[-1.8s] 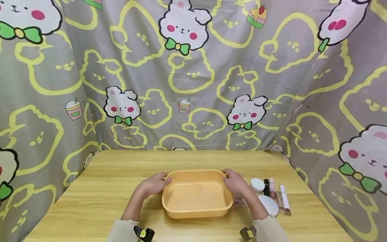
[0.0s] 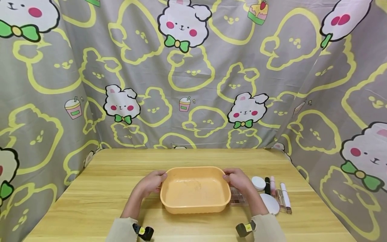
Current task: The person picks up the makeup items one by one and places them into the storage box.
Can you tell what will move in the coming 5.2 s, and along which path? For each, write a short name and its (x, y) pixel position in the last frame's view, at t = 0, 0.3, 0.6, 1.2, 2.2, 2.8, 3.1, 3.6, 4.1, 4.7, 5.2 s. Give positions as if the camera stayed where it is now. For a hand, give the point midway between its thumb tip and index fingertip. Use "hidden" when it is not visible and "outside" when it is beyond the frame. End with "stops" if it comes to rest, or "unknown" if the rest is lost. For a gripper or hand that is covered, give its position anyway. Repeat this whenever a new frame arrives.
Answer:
right hand: (222, 176) (220, 177) (220, 175) (239, 167) (238, 182) (235, 187) (235, 188) (234, 193) (235, 192) (236, 185) (240, 177)

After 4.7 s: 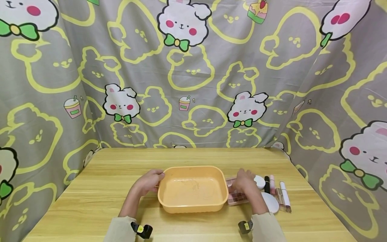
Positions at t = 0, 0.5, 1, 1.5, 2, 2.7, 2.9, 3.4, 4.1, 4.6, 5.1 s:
square eyeshadow palette: (239, 191) (238, 187) (238, 184) (237, 182) (237, 181) (237, 178) (238, 176) (239, 168) (225, 172) (215, 178) (203, 184)
right hand: (236, 184) (240, 176) (243, 175) (242, 170) (242, 168) (244, 164) (246, 162) (249, 156) (234, 157) (222, 163) (209, 168)

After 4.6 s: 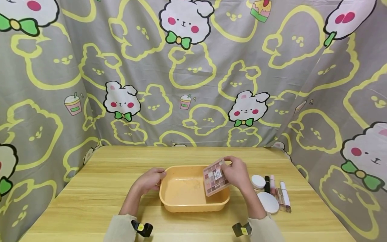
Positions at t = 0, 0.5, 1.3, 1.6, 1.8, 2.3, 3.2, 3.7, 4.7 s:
square eyeshadow palette: (216, 177) (204, 183) (196, 186) (194, 186) (194, 186) (192, 186) (191, 187) (184, 189) (182, 191)
right hand: (223, 162) (209, 167) (201, 172) (201, 173) (202, 175) (200, 176) (199, 178) (193, 181) (191, 187)

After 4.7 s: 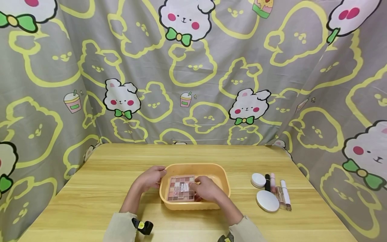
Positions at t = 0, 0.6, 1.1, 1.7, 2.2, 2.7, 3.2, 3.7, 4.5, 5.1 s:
right hand: (191, 185) (190, 190) (191, 191) (190, 189) (192, 187) (207, 170) (217, 164) (225, 161) (235, 158) (245, 158)

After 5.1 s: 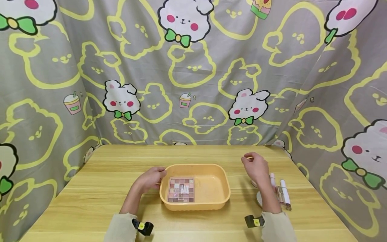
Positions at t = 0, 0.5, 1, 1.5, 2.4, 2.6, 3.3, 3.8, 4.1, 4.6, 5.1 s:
small round white-lidded jar: (255, 183) (255, 183) (255, 183) (255, 183) (255, 181) (256, 181) (253, 180) (248, 179) stops
right hand: (245, 158) (251, 160) (255, 165) (257, 170) (259, 174) (259, 175) (257, 180) (254, 180) stops

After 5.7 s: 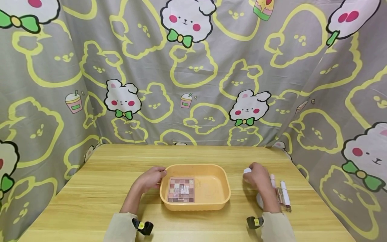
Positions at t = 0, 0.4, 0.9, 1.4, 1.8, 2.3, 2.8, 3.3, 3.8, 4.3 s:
small round white-lidded jar: (249, 174) (247, 171) (242, 165) (234, 164) (224, 166) (213, 173) (205, 180) (201, 188) (200, 193) (200, 195)
right hand: (250, 174) (247, 170) (240, 164) (232, 164) (222, 167) (211, 174) (202, 183) (200, 191) (198, 197) (198, 196)

